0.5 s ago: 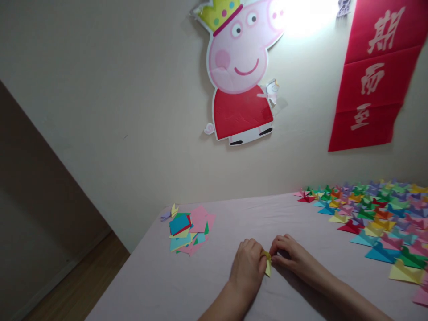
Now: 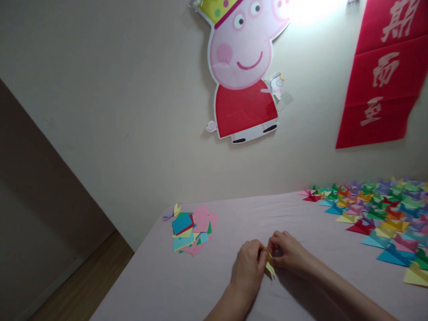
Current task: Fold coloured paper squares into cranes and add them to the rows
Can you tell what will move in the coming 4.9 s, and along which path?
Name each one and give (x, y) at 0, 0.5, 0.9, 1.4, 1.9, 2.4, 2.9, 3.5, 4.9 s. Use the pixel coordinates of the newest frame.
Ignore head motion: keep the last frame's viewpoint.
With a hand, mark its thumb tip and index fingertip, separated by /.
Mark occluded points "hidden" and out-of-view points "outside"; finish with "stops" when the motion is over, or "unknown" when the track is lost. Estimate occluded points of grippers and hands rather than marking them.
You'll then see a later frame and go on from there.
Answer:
pale yellow origami crane: (270, 264) (268, 260) (267, 265) (268, 264) (268, 264) (269, 263) (270, 263) (266, 244) (271, 252)
left hand: (263, 253)/(266, 256) (264, 251)/(266, 256) (262, 252)/(267, 256) (265, 253)/(266, 256) (265, 252)/(269, 255) (265, 250)/(267, 255) (265, 248)/(266, 254) (267, 243)/(262, 237) (270, 244)/(270, 249)
right hand: (271, 256)/(270, 256) (271, 254)/(273, 260) (270, 254)/(270, 257) (267, 253)/(271, 257) (271, 256)/(269, 256) (267, 248)/(269, 254) (266, 247)/(269, 254) (272, 238)/(273, 243) (268, 241)/(266, 244)

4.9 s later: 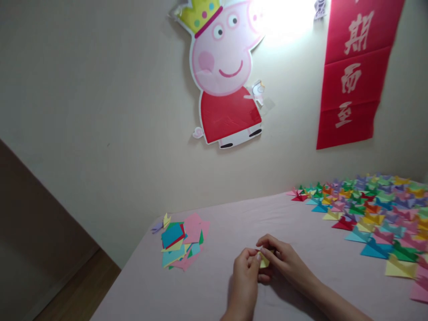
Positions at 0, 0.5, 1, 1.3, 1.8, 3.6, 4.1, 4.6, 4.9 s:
left hand: (262, 251)/(263, 256) (260, 248)/(261, 256) (268, 285)/(264, 261) (268, 284)/(264, 261) (267, 288)/(265, 262) unknown
right hand: (260, 248)/(258, 251) (261, 246)/(258, 251) (266, 246)/(263, 252) (267, 250)/(269, 256) (274, 248)/(267, 245) (268, 252)/(262, 241) stops

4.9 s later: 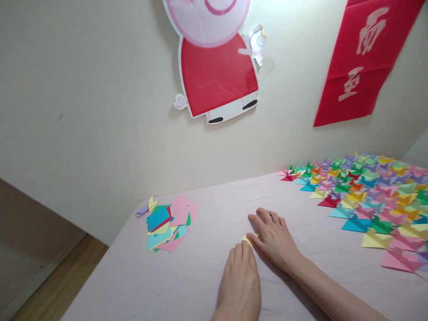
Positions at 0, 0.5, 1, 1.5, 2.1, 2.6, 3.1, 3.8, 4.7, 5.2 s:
pale yellow origami crane: (247, 242) (248, 241) (248, 239) (251, 243) (251, 239) (247, 227) (247, 231) (248, 234) (245, 231) (251, 231)
left hand: (244, 268)/(250, 246) (246, 252)/(247, 237) (247, 244)/(249, 240) (247, 240)/(248, 244) (247, 235)/(248, 241) (244, 230)/(245, 232) (248, 230)/(249, 234) (251, 232)/(250, 239) (247, 229)/(246, 233) (246, 230)/(246, 231)
right hand: (253, 230)/(250, 219) (258, 238)/(251, 244) (254, 238)/(250, 237) (252, 236)/(255, 243) (252, 230)/(253, 236) (251, 226)/(251, 233) (249, 227)/(252, 234) (250, 228)/(253, 233) (250, 230)/(254, 237) (248, 231)/(254, 238)

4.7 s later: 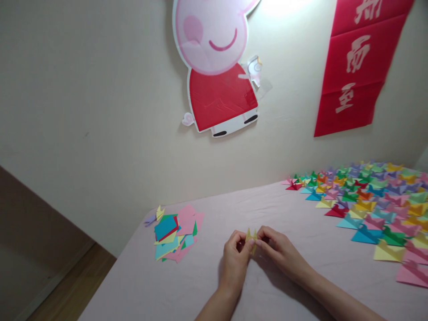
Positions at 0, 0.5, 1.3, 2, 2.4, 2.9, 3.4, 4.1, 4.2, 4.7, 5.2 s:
pale yellow origami crane: (251, 241) (257, 241) (256, 243) (258, 240) (258, 241) (256, 241) (253, 237) (253, 241) (253, 242) (259, 246) (260, 242)
left hand: (253, 239)/(253, 244) (253, 240)/(253, 241) (253, 238)/(252, 242) (257, 241)/(257, 246) (255, 240)/(255, 249) (257, 240)/(256, 249) (256, 241)/(254, 246) (257, 245)/(255, 253) (258, 245)/(255, 254) (263, 246)/(259, 259) (261, 245)/(260, 255)
right hand: (256, 239)/(261, 247) (254, 240)/(261, 248) (254, 240)/(260, 249) (255, 236)/(264, 246) (255, 238)/(262, 248) (255, 237)/(261, 245) (256, 237)/(259, 244) (258, 235)/(262, 243) (258, 236)/(262, 244) (257, 237)/(264, 245) (259, 231)/(261, 236)

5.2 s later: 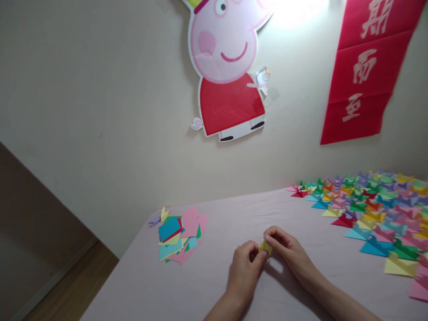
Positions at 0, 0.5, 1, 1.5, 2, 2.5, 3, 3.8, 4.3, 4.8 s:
pale yellow origami crane: (265, 247) (264, 240) (273, 240) (266, 228) (261, 226) (258, 227) (262, 227) (257, 227) (258, 227) (264, 233)
left hand: (266, 251)/(264, 261) (264, 248)/(266, 259) (272, 257)/(270, 265) (268, 230)/(267, 239) (257, 226)/(254, 223) (254, 225)/(256, 226) (255, 224)/(255, 230) (255, 224)/(255, 231) (258, 229)/(256, 228) (257, 229)/(259, 234)
right hand: (265, 236)/(267, 241) (266, 238)/(271, 248) (274, 232)/(275, 240) (267, 226)/(268, 228) (258, 222)/(262, 226) (257, 224)/(260, 229) (258, 225)/(259, 231) (257, 227)/(257, 231) (258, 225)/(259, 230) (258, 225)/(263, 231)

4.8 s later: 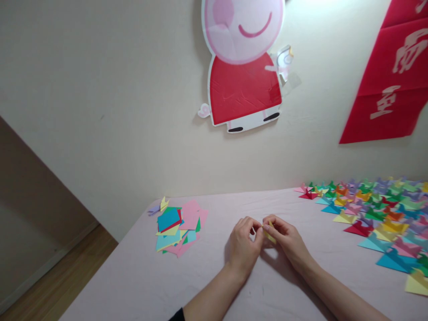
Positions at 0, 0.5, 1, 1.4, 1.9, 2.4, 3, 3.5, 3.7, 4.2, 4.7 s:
pale yellow origami crane: (270, 234) (270, 235) (265, 229) (262, 226) (258, 226) (260, 227) (262, 228) (259, 221) (260, 221) (260, 223) (261, 231)
left hand: (261, 229)/(263, 234) (265, 230)/(265, 237) (262, 228)/(262, 233) (259, 225)/(258, 230) (253, 225)/(251, 231) (257, 226)/(256, 234) (261, 227)/(258, 233) (261, 225)/(257, 226) (261, 225)/(255, 228) (263, 227)/(248, 220) (268, 233)/(265, 241)
right hand: (263, 225)/(267, 232) (264, 224)/(266, 229) (264, 221)/(263, 219) (265, 222)/(270, 221) (264, 228)/(261, 228) (262, 225)/(266, 229) (262, 223)/(264, 216) (260, 224)/(264, 228) (261, 223)/(265, 230) (260, 226)/(262, 218) (261, 226)/(269, 236)

